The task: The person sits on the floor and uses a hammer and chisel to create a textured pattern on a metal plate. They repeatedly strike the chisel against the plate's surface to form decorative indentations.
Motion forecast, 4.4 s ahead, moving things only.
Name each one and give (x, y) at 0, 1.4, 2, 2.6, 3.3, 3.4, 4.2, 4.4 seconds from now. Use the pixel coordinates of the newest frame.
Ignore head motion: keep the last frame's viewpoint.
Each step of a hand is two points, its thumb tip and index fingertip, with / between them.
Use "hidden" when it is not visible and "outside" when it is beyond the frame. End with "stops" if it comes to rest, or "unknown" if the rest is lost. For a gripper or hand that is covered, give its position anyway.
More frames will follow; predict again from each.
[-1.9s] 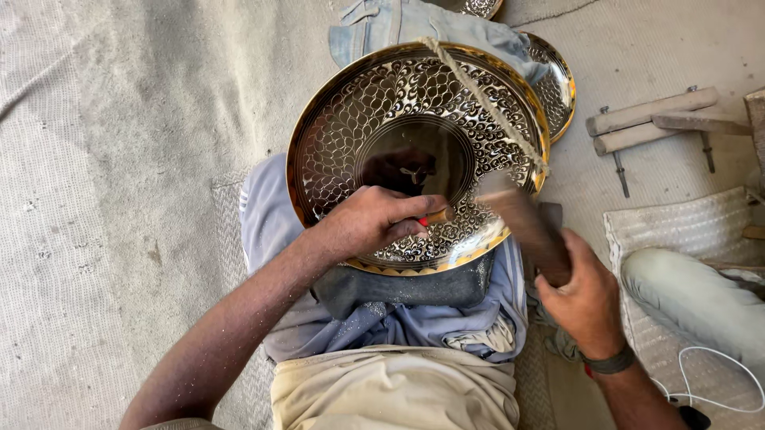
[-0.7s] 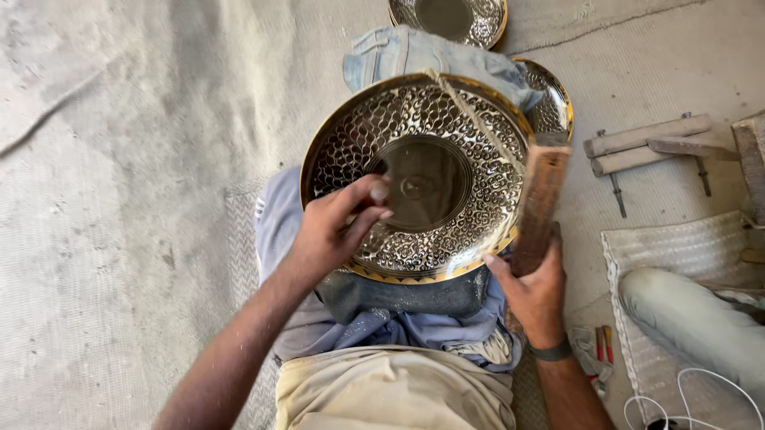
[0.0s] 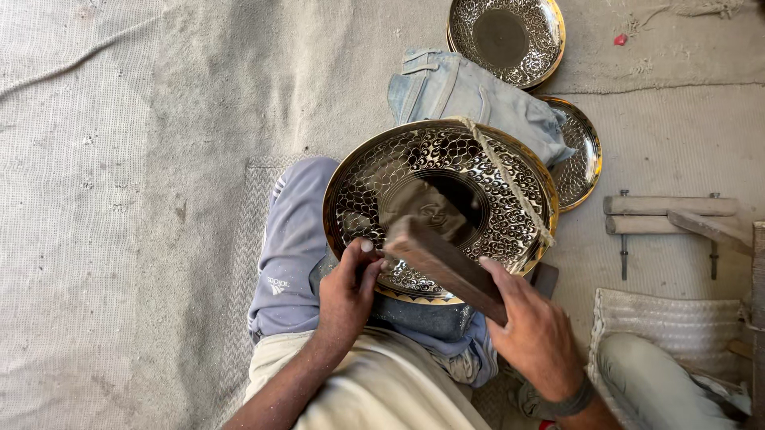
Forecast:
wooden bar mallet: (469, 283) (495, 262) (486, 247) (474, 245) (478, 250) (497, 265) (484, 244) (494, 258)
small chisel with red band: (366, 257) (364, 260) (366, 249) (366, 245) (369, 246) (369, 255) (372, 242) (371, 244)
left hand: (377, 263)/(366, 243) (377, 262)/(367, 230) (376, 259)/(364, 235) (376, 256)/(367, 233) (377, 255)/(370, 232) stops
right hand: (485, 311)/(491, 253) (495, 282)/(477, 223) (492, 275)/(491, 211) (507, 270)/(481, 220) (506, 280)/(487, 222) (499, 285)/(488, 222) (491, 272)/(502, 213) (493, 280)/(493, 217)

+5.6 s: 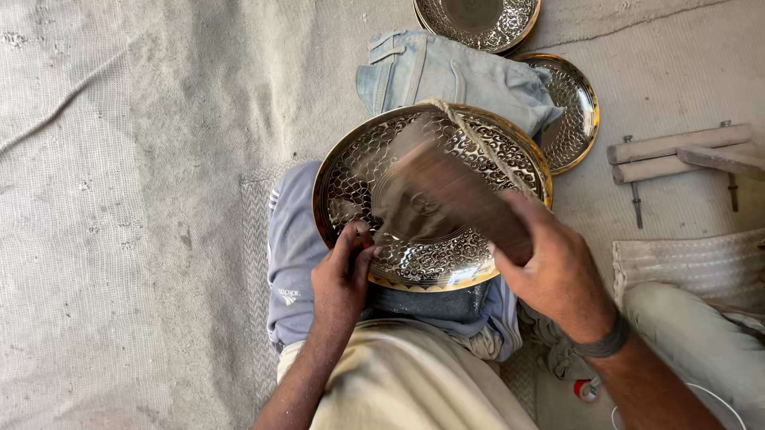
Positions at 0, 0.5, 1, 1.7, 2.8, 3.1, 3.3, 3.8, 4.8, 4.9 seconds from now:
wooden bar mallet: (484, 213) (554, 230) (575, 278) (618, 290) (565, 281) (630, 280) (618, 288) (538, 311) (586, 306) (544, 304)
small chisel with red band: (362, 239) (365, 227) (451, 242) (464, 245) (461, 242) (460, 244) (459, 244) (468, 264) stops
left hand: (372, 253)/(360, 226) (371, 240)/(364, 216) (452, 264)/(462, 220) (455, 256)/(478, 227) (452, 258)/(478, 228) (453, 258)/(475, 229) (453, 259)/(471, 228) (454, 272)/(492, 252) (459, 276)/(493, 251) (455, 270)/(491, 249)
right hand: (492, 248)/(499, 186) (506, 249)/(554, 222) (542, 308)/(575, 285) (551, 307)/(588, 282) (554, 315)/(588, 278) (569, 304)/(597, 291) (570, 308)/(599, 290) (523, 334)/(555, 311) (548, 325)/(572, 311) (542, 335)/(565, 304)

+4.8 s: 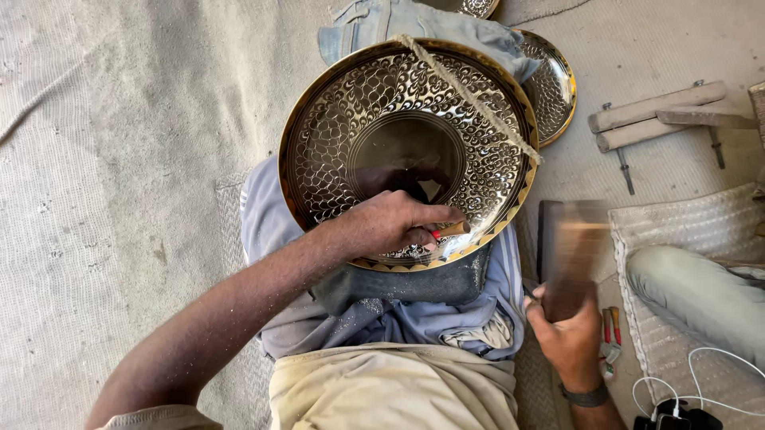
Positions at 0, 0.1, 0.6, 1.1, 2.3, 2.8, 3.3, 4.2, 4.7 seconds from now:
wooden bar mallet: (570, 269) (529, 277) (569, 271) (544, 270) (537, 262) (540, 256) (577, 251) (532, 258) (567, 254)
small chisel with red band: (442, 232) (441, 232) (439, 231) (438, 234) (434, 216) (435, 214) (436, 215) (437, 221) (438, 222)
left hand: (435, 247)/(465, 214) (431, 243)/(464, 215) (433, 245)/(462, 214) (433, 246)/(465, 218) (433, 234)/(448, 197) (430, 231)/(450, 198) (433, 231)/(453, 197) (432, 235)/(456, 202) (433, 239)/(456, 205)
right hand: (536, 296)/(558, 277) (533, 311)/(550, 272) (533, 302)/(560, 279) (531, 305)/(561, 272) (546, 288)/(560, 246) (540, 293)/(570, 246) (553, 278)/(589, 244) (540, 285)/(553, 246) (544, 290)/(581, 251)

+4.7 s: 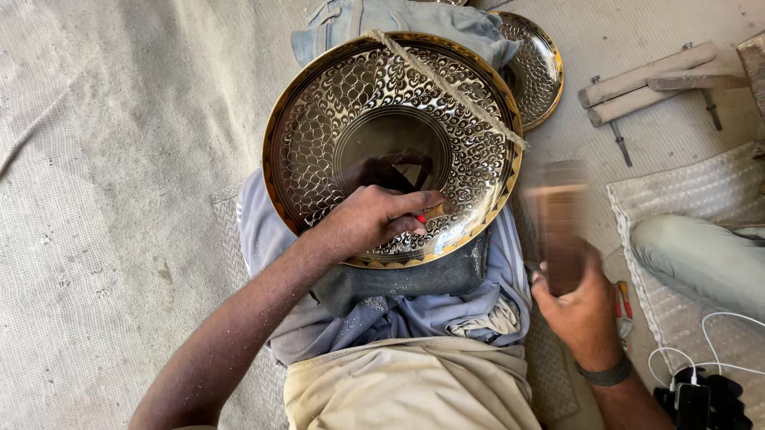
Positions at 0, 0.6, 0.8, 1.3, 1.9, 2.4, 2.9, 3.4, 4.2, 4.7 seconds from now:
wooden bar mallet: (561, 236) (519, 247) (516, 250) (506, 249) (466, 224) (446, 189) (446, 205) (444, 191) (457, 208) (475, 195)
small chisel with red band: (427, 215) (426, 216) (426, 217) (419, 217) (298, 291) (353, 230) (350, 227) (349, 221) (367, 220) (366, 215)
left hand: (423, 233)/(443, 196) (421, 232)/(444, 198) (420, 233)/(443, 197) (410, 229)/(430, 197) (307, 290)/(279, 268) (361, 242)/(345, 212) (361, 241)/(343, 210) (361, 237)/(346, 211) (368, 233)/(367, 197) (368, 231)/(367, 195)
right hand: (540, 275)/(574, 233) (531, 287)/(550, 240) (535, 288)/(546, 244) (523, 290)/(535, 246) (470, 273)/(488, 210) (465, 229)/(465, 161) (485, 229)/(461, 169) (475, 225)/(462, 163) (488, 247)/(487, 189) (484, 244)/(491, 189)

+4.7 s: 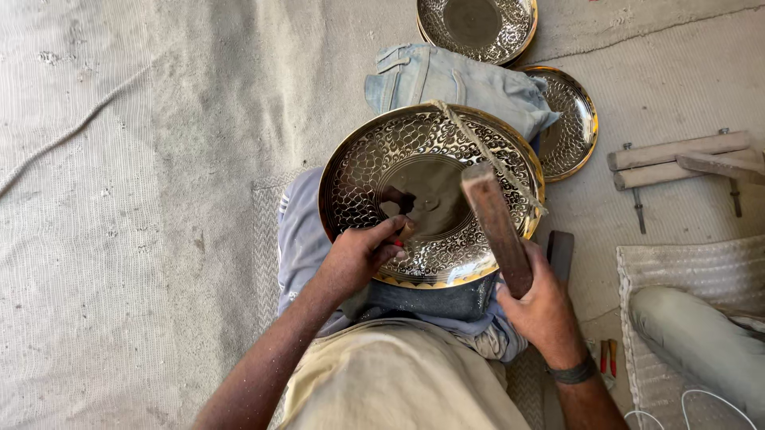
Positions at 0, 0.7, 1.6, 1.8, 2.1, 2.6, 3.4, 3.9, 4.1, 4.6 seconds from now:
wooden bar mallet: (502, 239) (494, 243) (486, 262) (491, 264) (491, 254) (494, 270) (564, 249) (525, 252) (506, 255) (484, 264)
left hand: (400, 252)/(405, 221) (399, 253)/(406, 219) (408, 249)/(414, 218) stops
right hand: (501, 284)/(518, 236) (503, 285)/(517, 236) (495, 302)/(509, 249) (501, 305)/(520, 257) (505, 298)/(521, 249) (508, 309)/(519, 260) (521, 284)/(536, 270) (505, 292)/(523, 261) (502, 302)/(519, 254) (498, 308)/(512, 258)

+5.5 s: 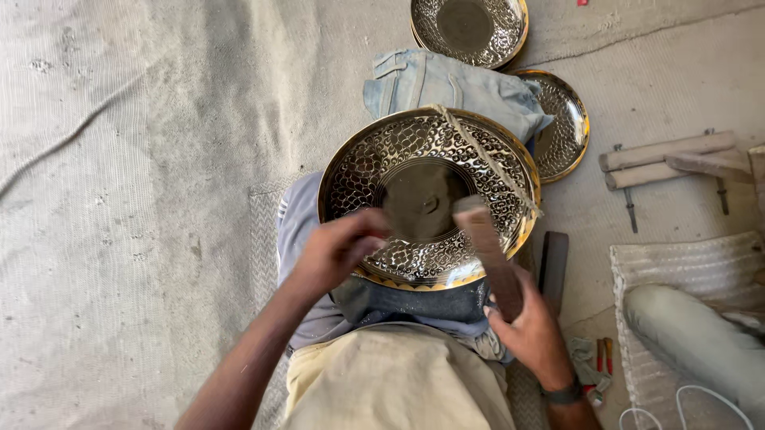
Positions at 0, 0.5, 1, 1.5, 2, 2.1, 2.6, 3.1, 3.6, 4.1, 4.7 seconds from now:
wooden bar mallet: (495, 265) (530, 275) (526, 276) (529, 277) (538, 272) (541, 273) (529, 272) (571, 273) (480, 252) (479, 247) (503, 264)
small chisel with red band: (373, 239) (320, 255) (428, 242) (433, 246) (435, 247) (436, 249) (435, 249) (408, 243) (391, 251) stops
left hand: (376, 247)/(377, 227) (335, 265)/(315, 239) (423, 256)/(434, 227) (430, 262)/(443, 231) (432, 263)/(446, 234) (432, 263)/(446, 234) (431, 259)/(447, 232) (417, 250)/(417, 226) (400, 259)/(388, 241) (402, 260)/(390, 240) (403, 259)/(393, 237)
right hand: (491, 309)/(507, 268) (497, 310)/(521, 283) (513, 311)/(539, 279) (541, 305)/(546, 267) (534, 308)/(558, 266) (537, 305)/(564, 266) (545, 310)/(557, 271) (537, 305)/(555, 282) (514, 286)/(510, 245) (522, 282)/(492, 229) (548, 285)/(484, 242)

